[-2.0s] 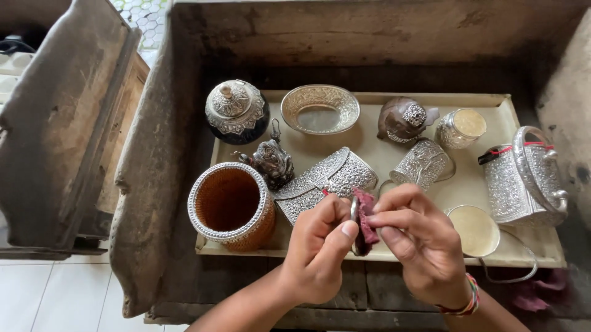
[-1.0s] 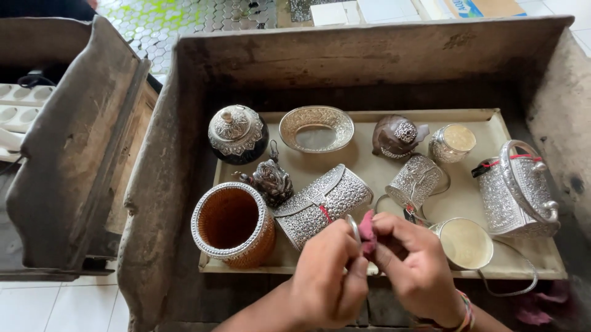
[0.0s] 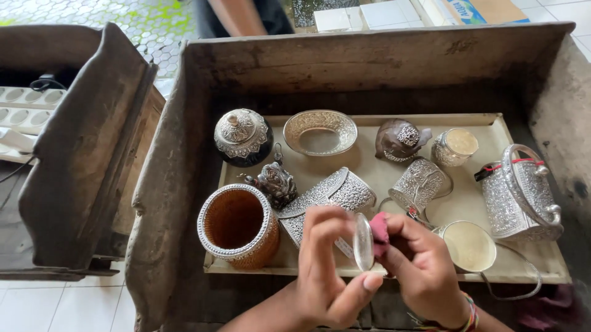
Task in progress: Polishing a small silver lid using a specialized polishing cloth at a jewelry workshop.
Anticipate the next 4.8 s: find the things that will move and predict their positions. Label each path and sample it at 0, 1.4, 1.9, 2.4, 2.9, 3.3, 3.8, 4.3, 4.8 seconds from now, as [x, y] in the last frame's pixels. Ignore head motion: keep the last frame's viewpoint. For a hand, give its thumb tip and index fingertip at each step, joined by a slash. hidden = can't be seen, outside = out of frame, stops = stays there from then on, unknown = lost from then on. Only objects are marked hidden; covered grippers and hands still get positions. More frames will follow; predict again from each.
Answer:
small round silver lid: [363, 242] [346, 229] [350, 236] [358, 250] [351, 229] [341, 224] [348, 224] [358, 252] [351, 234]
small maroon polishing cloth: [380, 236] [358, 240] [359, 235] [356, 232] [352, 229] [349, 227] [359, 236] hidden hidden
left hand: [373, 274]/[354, 230] [340, 236]/[369, 216] [351, 250]/[366, 215] [367, 272]/[371, 221] [348, 237]/[370, 217] [333, 217]/[361, 211] [343, 231]/[368, 217] [368, 274]/[372, 226] [350, 245]/[368, 217]
right hand: [376, 245]/[377, 246] [362, 249]/[358, 244] [360, 250]/[357, 240] [360, 244]/[354, 263] [358, 250]/[356, 243] [356, 250]/[349, 231] [361, 244]/[357, 239] [364, 253]/[365, 264] [354, 255]/[359, 248]

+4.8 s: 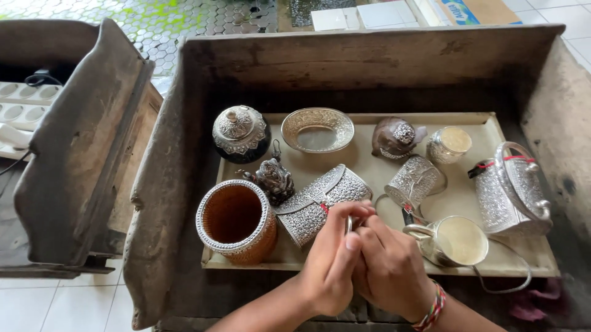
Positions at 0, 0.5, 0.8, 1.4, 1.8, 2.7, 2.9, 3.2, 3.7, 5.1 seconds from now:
small round silver lid: [349, 227] [359, 241] [344, 218] [343, 221] [347, 222] [358, 240] [359, 247] [344, 221] [358, 238] [362, 237]
small maroon polishing cloth: hidden hidden [358, 227] [353, 231] [355, 231] [367, 246] [372, 258] [358, 244] hidden [371, 253]
left hand: [348, 237]/[366, 211] [369, 263]/[371, 218] [342, 228]/[360, 202] [337, 215]/[362, 207] [336, 210]/[366, 207] [365, 261]/[374, 219] [367, 268]/[376, 223] [339, 230]/[363, 210] [360, 256]/[374, 215] [371, 269]/[371, 212]
right hand: [352, 248]/[357, 243] [362, 244]/[367, 258] [366, 225]/[353, 218] [367, 237]/[359, 229] [360, 239]/[371, 224] [359, 249]/[368, 258] [367, 246]/[372, 266] [360, 240]/[370, 233] [359, 255]/[358, 248] [373, 248]/[365, 239]

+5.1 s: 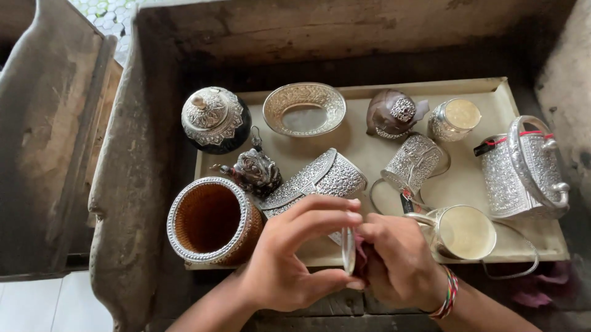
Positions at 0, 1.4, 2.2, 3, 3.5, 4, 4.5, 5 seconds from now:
small round silver lid: [348, 249] [364, 206] [361, 230] [358, 222] [355, 218] [364, 232] [362, 239] [362, 240]
small maroon polishing cloth: [361, 256] [387, 216] [392, 231] [370, 220] [368, 217] [379, 254] [369, 251] [369, 249]
left hand: [359, 288]/[358, 218] [376, 243]/[367, 163] [372, 260]/[376, 212] [375, 265]/[367, 197] [369, 260]/[362, 190] [376, 254]/[380, 219] [364, 290]/[369, 209] [370, 292]/[367, 214]
right hand: [363, 251]/[355, 240] [396, 240]/[385, 192] [389, 232]/[377, 221] [372, 235]/[377, 234] [375, 229]/[375, 215] [375, 213]/[366, 237] [366, 254]/[367, 240] [366, 251]/[367, 249]

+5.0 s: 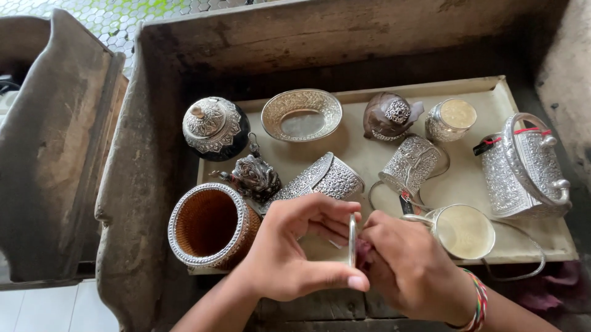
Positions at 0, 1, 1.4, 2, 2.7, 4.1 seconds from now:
small maroon polishing cloth: [364, 251] [366, 254] [384, 267] [365, 250] [375, 275] [382, 262]
left hand: [359, 292]/[358, 215] [358, 281]/[370, 206] [363, 250]/[379, 228] [345, 263]/[373, 210] [365, 280]/[373, 225] [370, 269]/[372, 228]
right hand: [360, 253]/[363, 251] [367, 256]/[367, 244] [374, 221]/[364, 242] [368, 248]/[371, 244] [373, 242]/[353, 237] [371, 220]/[355, 235]

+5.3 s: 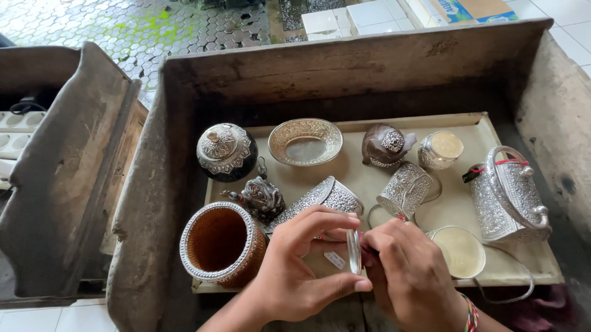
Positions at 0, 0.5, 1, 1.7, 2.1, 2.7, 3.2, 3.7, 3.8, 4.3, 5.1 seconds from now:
small round silver lid: [354, 252] [359, 261] [353, 252] [353, 249] [359, 254] [355, 252] [363, 262] [358, 257] [360, 258] [357, 257] [353, 248]
small maroon polishing cloth: [365, 254] [376, 285] [371, 261] [362, 258] [371, 260] [365, 263] [381, 282] [370, 258] [370, 258] [368, 258] [364, 261]
left hand: [369, 288]/[360, 226] [374, 297]/[371, 244] [364, 290]/[359, 225] [361, 284]/[357, 223] [370, 294]/[365, 233] [371, 283]/[362, 228] [367, 293]/[378, 253] [369, 295]/[363, 226] [370, 298]/[363, 229] [369, 296]/[362, 229] [369, 278]/[359, 226]
right hand: [363, 257]/[366, 243] [369, 253]/[369, 267] [370, 261]/[382, 254] [369, 259]/[370, 250] [369, 262]/[367, 244] [366, 267]/[362, 256] [370, 247]/[378, 281] [383, 257]/[373, 251] [376, 266]/[375, 255] [369, 258]/[368, 241] [364, 266]/[358, 247]

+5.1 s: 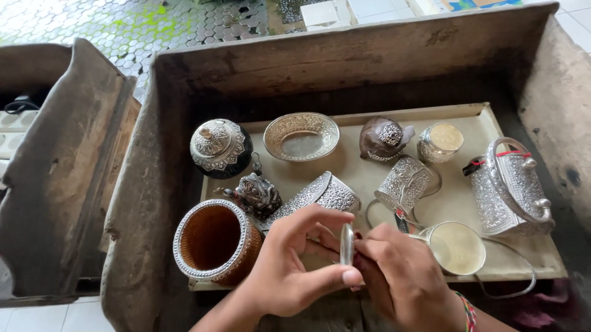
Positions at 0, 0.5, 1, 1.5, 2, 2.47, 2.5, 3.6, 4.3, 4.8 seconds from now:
small round silver lid: [347, 245] [346, 244] [357, 258] [361, 257] [346, 261] [346, 243] [345, 245] [349, 265] [345, 267] [331, 246]
small maroon polishing cloth: [359, 258] [357, 247] [377, 268] [391, 268] [359, 283] [359, 238] [359, 241] hidden [367, 279] [372, 276]
left hand: [363, 276]/[354, 222] [357, 278]/[351, 219] [364, 289]/[368, 248] [368, 293]/[384, 272] [359, 275]/[353, 239] [356, 270]/[349, 223] [357, 274]/[348, 223] [359, 282]/[362, 242] [355, 304]/[358, 241] [338, 274]/[341, 217]
right hand: [359, 263]/[354, 244] [362, 254]/[359, 243] [364, 272]/[367, 248] [379, 240]/[372, 272] [364, 270]/[356, 261] [363, 259]/[358, 243] [365, 259]/[358, 241] [360, 278]/[354, 267] [358, 265]/[353, 275] [365, 273]/[388, 287]

